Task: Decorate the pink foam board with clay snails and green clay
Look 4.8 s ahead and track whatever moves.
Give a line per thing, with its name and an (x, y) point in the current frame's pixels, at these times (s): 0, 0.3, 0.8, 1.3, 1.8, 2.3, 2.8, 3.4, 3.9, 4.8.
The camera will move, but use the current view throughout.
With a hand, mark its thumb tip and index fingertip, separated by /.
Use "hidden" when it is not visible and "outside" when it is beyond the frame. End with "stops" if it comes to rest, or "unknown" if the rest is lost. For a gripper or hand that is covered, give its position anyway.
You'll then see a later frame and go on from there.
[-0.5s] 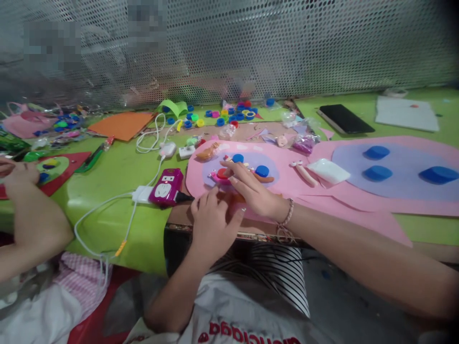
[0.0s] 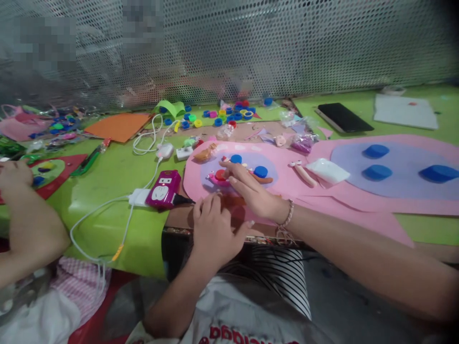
left hand: (246, 220)/(228, 208) (251, 219)/(233, 204) (235, 217)/(225, 203) (248, 217)/(230, 207) (249, 220)/(241, 197) (255, 226)/(245, 200) (256, 227)/(250, 199) (214, 228)/(207, 205) (214, 225)/(207, 205) (215, 223)/(212, 202)
right hand: (231, 177)/(218, 165) (231, 176)/(219, 165) (231, 179)/(218, 167) (234, 178)/(221, 163) (256, 159)/(243, 149) (253, 159)/(240, 153) (251, 160)/(239, 154) (248, 161)/(237, 155) (248, 161)/(236, 156) (246, 161)/(233, 158)

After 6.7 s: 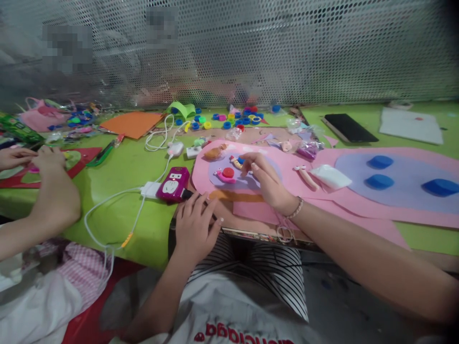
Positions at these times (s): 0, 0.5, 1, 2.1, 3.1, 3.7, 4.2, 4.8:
left hand: (218, 219)/(215, 199) (217, 217)/(217, 200) (218, 217)/(216, 199) (217, 217)/(210, 195) (217, 217)/(213, 193) (223, 208)/(219, 186) (233, 217)/(234, 193) (235, 218)/(230, 192)
right hand: (253, 163)/(241, 161) (253, 164)/(242, 162) (252, 165)/(241, 162) (250, 165)/(239, 164) (248, 167)/(236, 166) (253, 165)/(239, 165) (280, 202)/(267, 183) (281, 230)/(269, 199)

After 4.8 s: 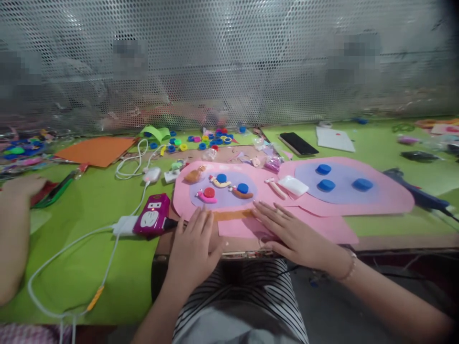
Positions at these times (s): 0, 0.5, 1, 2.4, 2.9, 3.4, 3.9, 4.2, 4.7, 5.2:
small plastic bag of green clay: (176, 166) (176, 166) (176, 166) hidden (207, 158) (227, 181) (223, 186) (222, 178) stops
left hand: (222, 240)/(214, 214) (224, 240)/(213, 214) (223, 240)/(214, 214) (188, 175)/(190, 166) (201, 164)/(199, 156) (222, 182)/(222, 181) (217, 181)/(217, 183) (216, 177)/(214, 179) (211, 181)/(217, 179) (214, 181)/(220, 179)
right hand: (265, 244)/(250, 216) (278, 239)/(268, 237) unknown

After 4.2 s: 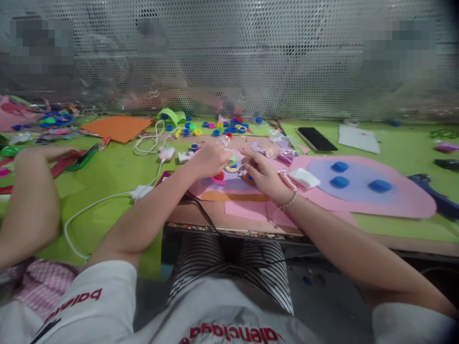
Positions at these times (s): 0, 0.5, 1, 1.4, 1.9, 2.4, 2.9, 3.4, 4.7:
small plastic bag of green clay: (234, 161) (233, 161) (236, 163) (233, 161) (232, 160) (228, 156) (221, 150) (220, 151) (219, 153)
left hand: (228, 160)/(225, 162) (223, 163)/(228, 163) (225, 164)/(231, 163) (224, 161)/(229, 157) (223, 160)/(229, 156) (220, 158)/(226, 153) (212, 153)/(219, 151) stops
right hand: (245, 166)/(240, 155) (243, 166)/(241, 160) (243, 164)/(246, 169) (250, 157)/(250, 168) (246, 162)/(246, 168) (237, 174)/(250, 185) (205, 193)/(203, 198) (214, 197)/(202, 194) (214, 199)/(198, 195)

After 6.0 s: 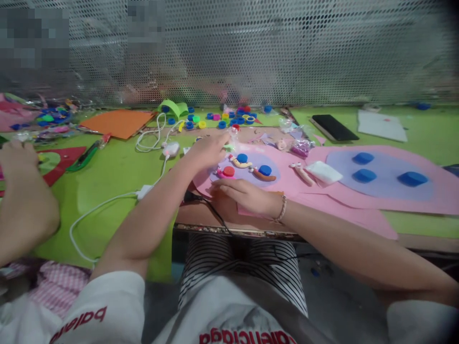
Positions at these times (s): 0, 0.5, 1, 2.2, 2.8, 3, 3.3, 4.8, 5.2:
small plastic bag of green clay: (229, 147) (229, 147) (230, 148) (234, 152) (239, 147) (242, 148) stops
left hand: (222, 151)/(227, 147) (222, 151)/(227, 147) (223, 152)/(228, 147) (223, 154)/(231, 152) (243, 156)/(239, 146) (244, 155)/(236, 152) (242, 153)/(237, 153) (235, 149)/(232, 156) (241, 155)/(238, 161)
right hand: (221, 186)/(211, 185) (220, 197)/(212, 199) (216, 196)/(211, 197) (249, 156)/(249, 160) (249, 156)/(253, 163) (248, 157)/(249, 164) (246, 156)/(247, 163) (246, 155)/(242, 149) (240, 160)/(237, 160)

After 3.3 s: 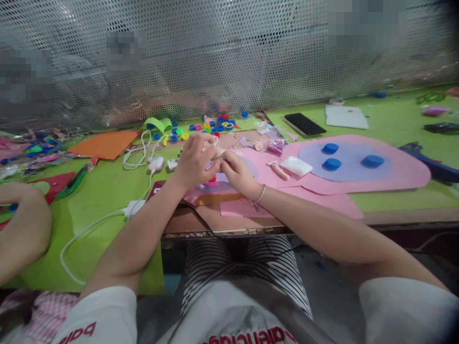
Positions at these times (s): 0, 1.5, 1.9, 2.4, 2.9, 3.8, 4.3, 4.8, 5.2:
small plastic bag of green clay: (217, 154) (216, 156) (218, 155) (212, 160) (212, 160) (193, 139) (194, 142) (198, 144) (200, 146)
left hand: (216, 160)/(211, 160) (210, 157)/(208, 163) (215, 161)/(214, 167) (223, 168)/(218, 159) (227, 167)/(217, 167) (201, 139)/(194, 149) (202, 144)/(194, 150) (205, 146)/(197, 153) (206, 146)/(199, 152)
right hand: (220, 162)/(222, 168) (220, 161)/(215, 156) (217, 166)/(215, 166) (219, 160)/(220, 163) (217, 162)/(219, 168) (229, 143)/(228, 154) (204, 186)/(204, 184) (199, 195)/(196, 198) (196, 199)/(195, 202)

